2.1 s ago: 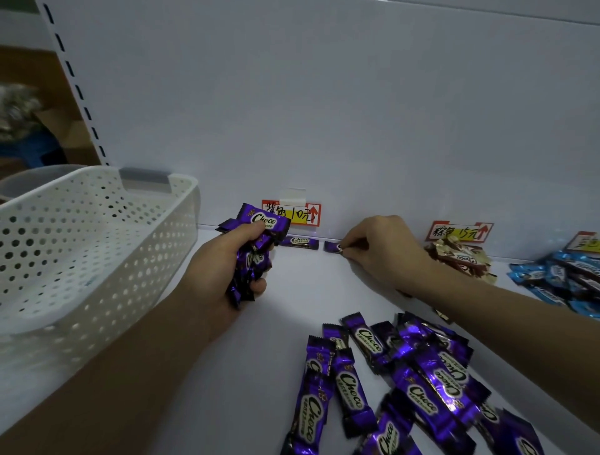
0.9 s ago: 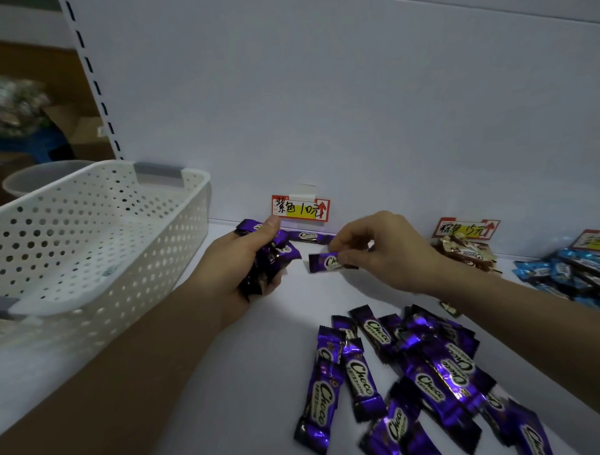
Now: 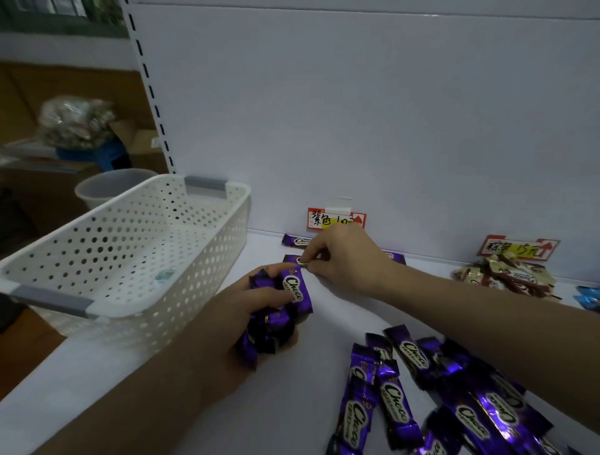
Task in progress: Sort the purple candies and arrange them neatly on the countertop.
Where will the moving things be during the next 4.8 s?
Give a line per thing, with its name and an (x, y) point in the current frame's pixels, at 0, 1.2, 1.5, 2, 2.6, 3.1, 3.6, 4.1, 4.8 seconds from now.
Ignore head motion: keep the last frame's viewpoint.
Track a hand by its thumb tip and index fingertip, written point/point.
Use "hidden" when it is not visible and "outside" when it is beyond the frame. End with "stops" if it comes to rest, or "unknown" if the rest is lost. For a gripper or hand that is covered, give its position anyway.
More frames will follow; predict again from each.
bunch of purple candies: (269, 319) (251, 300) (263, 295) (269, 299) (266, 298) (263, 296) (270, 295) (270, 298) (262, 294)
purple Choco candy: (302, 261) (301, 247) (293, 253) stops
purple Choco candy: (295, 289) (280, 271) (305, 268) (350, 281) (335, 260) stops
purple Choco candy: hidden hidden hidden hidden (293, 278) (300, 280) (392, 284) (386, 289) (380, 267)
purple Choco candy: hidden hidden hidden hidden hidden hidden hidden (305, 291) (292, 295)
left hand: (300, 301)/(309, 280) (281, 279)/(284, 274) (295, 277)/(291, 270) (282, 274)/(294, 263) (290, 272)/(291, 261) (295, 273)/(287, 263) (300, 295)/(297, 262) (298, 284)/(296, 264) (298, 277)/(283, 272)
right hand: (310, 261)/(301, 260) (295, 242)/(287, 240) (298, 264)/(293, 236) (343, 276)/(350, 265) (338, 257)/(332, 256) (305, 258)/(301, 259) (399, 286)/(383, 286) (373, 286)/(393, 286) (390, 268)/(378, 266)

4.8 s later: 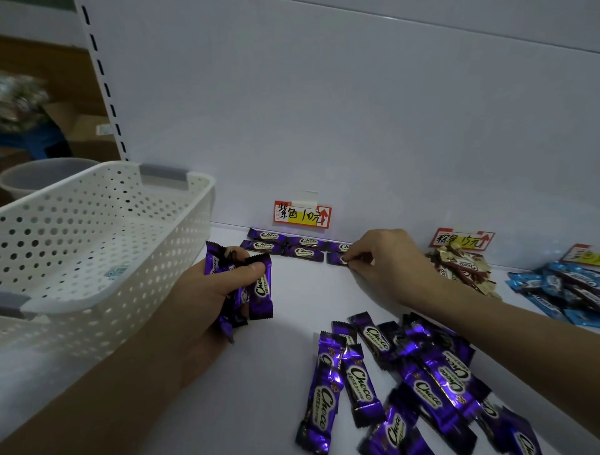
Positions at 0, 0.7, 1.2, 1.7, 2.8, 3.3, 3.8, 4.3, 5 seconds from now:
bunch of purple candies: (229, 286) (230, 290) (223, 286) (217, 287) (209, 287) (204, 279) (223, 302) (226, 292) (213, 293)
purple Choco candy: (261, 286) (268, 286) (270, 277) (291, 285) (251, 258) (254, 258) stops
purple Choco candy: hidden hidden hidden hidden (246, 291) (258, 279) (314, 290) (317, 285) (298, 263)
left hand: (266, 268)/(252, 262) (263, 269)/(249, 263) (258, 262)/(241, 264) (237, 274)/(238, 251) (236, 272)/(233, 265) (239, 261)/(238, 259) (235, 281)/(249, 259) (258, 257)/(266, 264) (249, 259)/(245, 262)
right hand: (353, 259)/(343, 258) (308, 251)/(304, 256) (272, 277)/(274, 264) (306, 263)/(299, 262) (261, 255)/(247, 258) (259, 253)/(255, 257) (330, 287)/(313, 291) (308, 289)/(317, 287) (299, 266)/(290, 263)

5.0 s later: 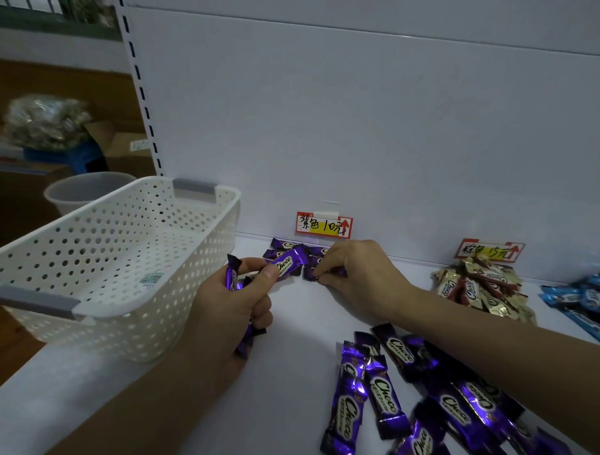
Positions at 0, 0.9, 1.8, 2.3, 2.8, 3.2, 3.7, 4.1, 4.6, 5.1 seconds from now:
bunch of purple candies: (240, 300) (262, 310) (274, 325) (266, 314) (263, 318) (248, 301) (229, 336) (207, 348) (213, 342) (216, 340)
purple Choco candy: (286, 264) (349, 274) (384, 300) (367, 283) stops
purple Choco candy: hidden hidden (303, 287) (298, 271) (299, 271) (311, 274) (298, 305) (277, 290) (272, 279) (277, 282)
purple Choco candy: hidden hidden hidden hidden hidden hidden (255, 342) (271, 322) (273, 317) (273, 310)
left hand: (274, 269)/(271, 272) (277, 272)/(301, 279) (296, 292)/(307, 297) (291, 276)/(298, 277) (289, 283)/(291, 279) (279, 275)/(284, 284) (250, 341)/(244, 324) (251, 339)/(246, 311) (249, 324)/(258, 318) (243, 324)/(249, 322)
right hand: (321, 275)/(312, 273) (356, 281)/(349, 261) (381, 304)/(379, 297) (369, 284)/(361, 278) (379, 253)/(370, 252) (325, 272)/(320, 259) (301, 299)/(305, 289) (284, 295)/(279, 288) (284, 280)/(275, 276) (288, 294)/(267, 265)

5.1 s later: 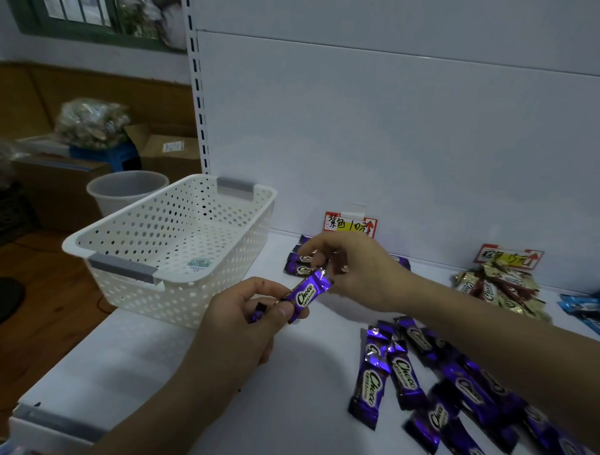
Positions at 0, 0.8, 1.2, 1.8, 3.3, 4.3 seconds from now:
purple Choco candy: (307, 294) (358, 297) (350, 290) (344, 280) stops
purple Choco candy: hidden (302, 297) (300, 289) (309, 284) (392, 299) (395, 291)
left hand: (281, 303)/(287, 302) (300, 282)/(310, 265) (292, 271)/(298, 271) (289, 266)/(285, 272) (310, 297)/(325, 266) (305, 261)/(301, 210)
right hand: (318, 282)/(301, 256) (369, 292)/(363, 291) (355, 293)/(349, 290) (346, 276)/(343, 277) (392, 298)/(391, 293) (293, 309)/(308, 295)

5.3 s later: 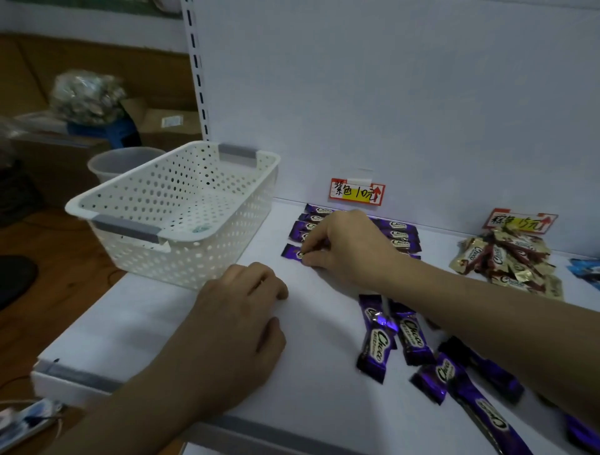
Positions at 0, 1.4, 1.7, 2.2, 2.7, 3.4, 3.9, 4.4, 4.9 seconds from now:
pile of purple candies: (450, 366) (485, 344) (531, 348) (544, 341) outside (541, 295) stops
handful of purple candies: hidden hidden hidden (478, 313) (412, 251) (321, 254) (302, 251) (294, 255) (289, 260)
purple Choco candy: hidden (499, 434) (510, 422) (413, 336) stops
purple Choco candy: hidden hidden hidden hidden hidden (390, 262) (368, 287) (353, 271) (348, 259)
left hand: (274, 320)/(287, 305) (537, 432)/(473, 283) (581, 424)/(538, 292) (515, 323)/(486, 290) (449, 231)/(424, 226) (351, 233)/(336, 234) (328, 225)/(321, 237) (316, 220)/(308, 236) (306, 216)/(297, 232)
right hand: (300, 255)/(300, 252) (530, 364)/(492, 313) (559, 353)/(572, 342) (569, 350)/(570, 349) (542, 310)/(542, 307) (400, 265)/(395, 258) (371, 279)/(361, 271) (366, 271)/(353, 267) (359, 258)/(345, 255)

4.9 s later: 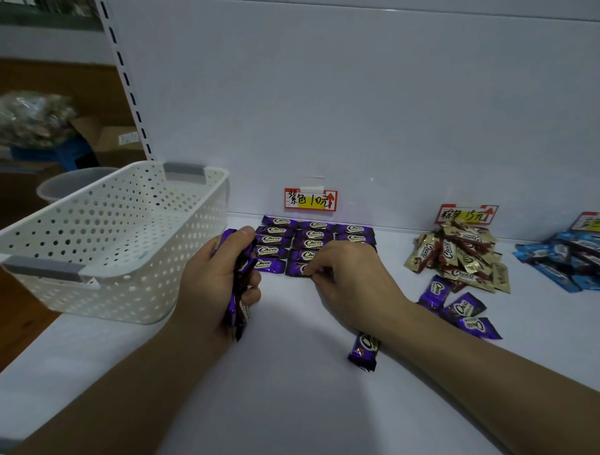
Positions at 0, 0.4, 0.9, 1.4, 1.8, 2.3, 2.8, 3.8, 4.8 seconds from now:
handful of purple candies: (239, 280) (230, 275) (226, 273) (223, 273) (224, 272) (225, 274) (290, 239) (266, 252) (292, 250)
purple Choco candy: hidden hidden hidden hidden hidden hidden (317, 260) (361, 281) hidden
left hand: (254, 232)/(245, 249) (241, 224)/(239, 242) (230, 219)/(227, 238) (227, 213)/(227, 232) (225, 213)/(228, 229) (227, 217)/(226, 234) (317, 217)/(305, 221) (282, 260)/(273, 251) (315, 234)/(306, 237)
right hand: (315, 268)/(301, 266) (311, 259)/(300, 254) (255, 267)/(268, 269) (261, 251)/(259, 256) (260, 263)/(253, 264) (273, 233)/(264, 235) (326, 260)/(330, 239) (358, 282)/(360, 280) (320, 267)/(329, 254)

